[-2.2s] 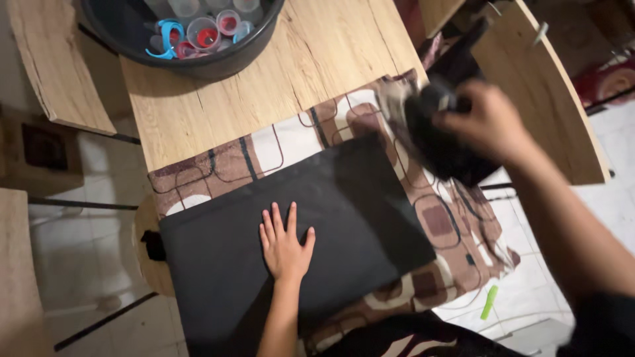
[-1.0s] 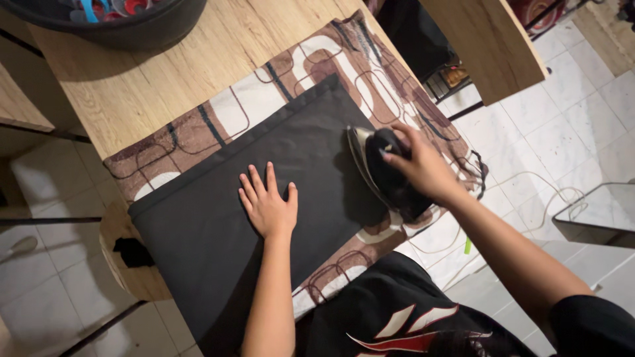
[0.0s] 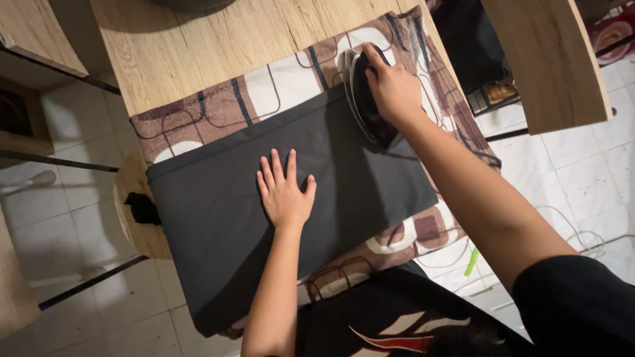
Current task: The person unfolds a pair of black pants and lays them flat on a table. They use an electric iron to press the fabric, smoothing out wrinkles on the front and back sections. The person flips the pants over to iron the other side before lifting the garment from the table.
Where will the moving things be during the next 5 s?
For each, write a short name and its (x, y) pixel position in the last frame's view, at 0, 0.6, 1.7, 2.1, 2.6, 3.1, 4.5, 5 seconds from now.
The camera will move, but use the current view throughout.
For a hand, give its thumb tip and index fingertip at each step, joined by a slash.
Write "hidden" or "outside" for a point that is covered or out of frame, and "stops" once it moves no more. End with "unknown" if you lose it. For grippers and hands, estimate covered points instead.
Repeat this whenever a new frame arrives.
black electric iron: (369, 101) (403, 168) (364, 103) (362, 103) (394, 190) (393, 201) (350, 145) (386, 234)
left hand: (310, 177)/(291, 150) (308, 177)/(288, 149) (309, 176)/(288, 150) (308, 177)/(288, 151) (307, 177)/(287, 150) (306, 178)/(285, 150) (295, 187)/(283, 163) (247, 218)/(221, 194)
right hand: (368, 74)/(365, 43) (407, 153)/(405, 123) (360, 79)/(356, 51) (358, 75)/(355, 47) (394, 173)/(391, 143) (392, 183)/(388, 153) (342, 121)/(339, 91) (385, 216)/(383, 185)

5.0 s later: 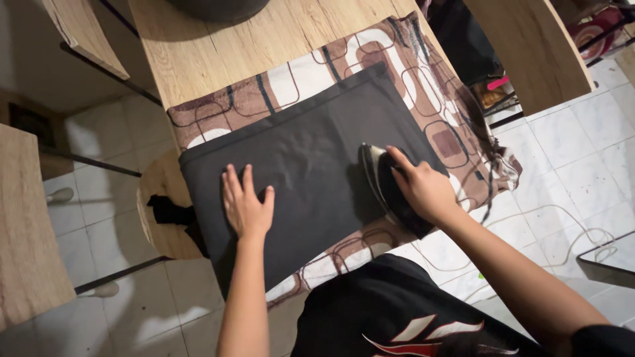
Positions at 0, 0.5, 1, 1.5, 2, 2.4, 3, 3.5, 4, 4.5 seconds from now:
black electric iron: (395, 190) (367, 164) (331, 116) (339, 134) (375, 210) (365, 200) (315, 136) (307, 127) (337, 186) (354, 219)
left hand: (271, 188)/(249, 165) (268, 197)/(244, 174) stops
right hand: (394, 174)/(390, 146) (364, 144)/(359, 120) (322, 93)/(317, 68) (332, 115)/(327, 89) (377, 195)/(371, 167) (365, 183)/(358, 157) (307, 113)/(299, 90) (298, 102)/(292, 79) (334, 167)/(327, 143) (353, 203)/(345, 175)

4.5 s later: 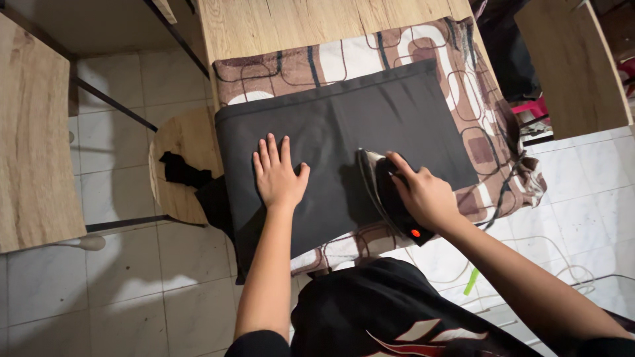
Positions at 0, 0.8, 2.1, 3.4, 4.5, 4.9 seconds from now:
black electric iron: (392, 196) (339, 102) (359, 207) (345, 176) (306, 108) (330, 167)
left hand: (303, 164)/(283, 137) (261, 182)/(233, 167) (254, 182)/(231, 171) (213, 255)/(207, 251) (199, 267)/(198, 271) (212, 237)/(211, 239)
right hand: (394, 181)/(391, 152) (335, 76)/(332, 51) (360, 193)/(354, 163) (344, 159)/(338, 132) (293, 82)/(287, 56) (331, 153)/(316, 126)

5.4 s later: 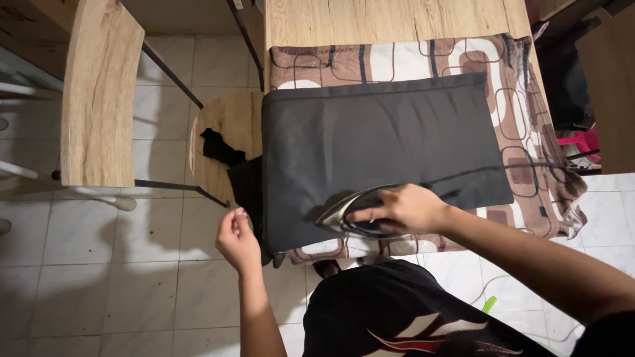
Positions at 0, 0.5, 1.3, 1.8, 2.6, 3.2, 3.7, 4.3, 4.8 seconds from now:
black electric iron: (369, 212) (346, 215) (328, 171) (328, 134) (391, 122) (460, 124) (484, 140) (486, 175) (431, 170)
left hand: (239, 211)/(240, 210) (213, 225)/(215, 215) (249, 212)/(241, 200) (291, 191)/(275, 173) (327, 174)/(310, 150) (338, 171)/(320, 146) (340, 168)/(323, 142) (337, 170)/(322, 141) (300, 168)/(284, 145)
right hand: (376, 234)/(348, 213) (355, 227)/(324, 216) (325, 169)/(300, 149) (323, 122)/(307, 91) (394, 105)/(392, 75) (468, 105)/(477, 77) (499, 122)/(511, 94) (495, 162)/(506, 131) (437, 160)/(440, 127)

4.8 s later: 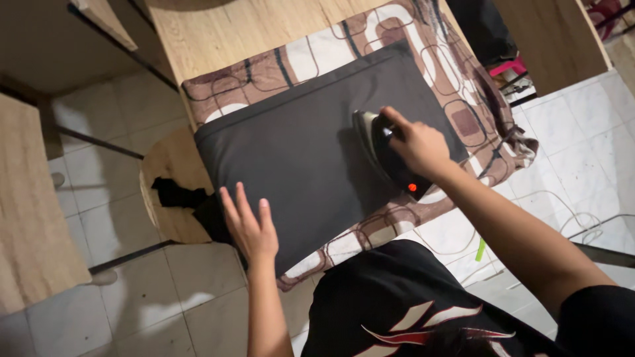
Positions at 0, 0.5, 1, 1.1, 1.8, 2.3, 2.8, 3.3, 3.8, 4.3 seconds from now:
black electric iron: (390, 154) (319, 205) (288, 242) (291, 245) (403, 175) (485, 147) (514, 65) outside outside outside
left hand: (263, 201)/(238, 183) (209, 233)/(186, 220) (181, 258)/(156, 242) (184, 259)/(159, 243) (265, 222)/(239, 195) (269, 217)/(243, 193) (330, 179)/(303, 156) (384, 150)/(354, 131) (335, 185)/(301, 184) (407, 162)/(381, 138)
right hand: (392, 142)/(384, 110) (322, 200)/(299, 172) (293, 250)/(258, 236) (299, 254)/(262, 243) (405, 160)/(395, 131) (486, 133)/(498, 96) (523, 56)/(525, 43) outside outside (371, 22)/(374, 4)

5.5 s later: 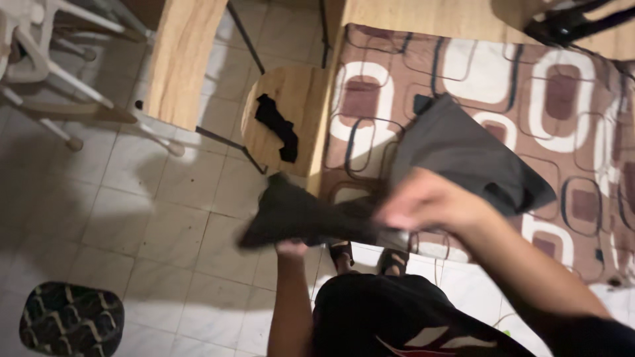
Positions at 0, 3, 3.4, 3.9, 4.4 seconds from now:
black pants: (417, 183) outside outside outside outside
left hand: (279, 215)/(294, 209) outside outside outside outside
right hand: (400, 227)/(382, 221) outside outside outside outside

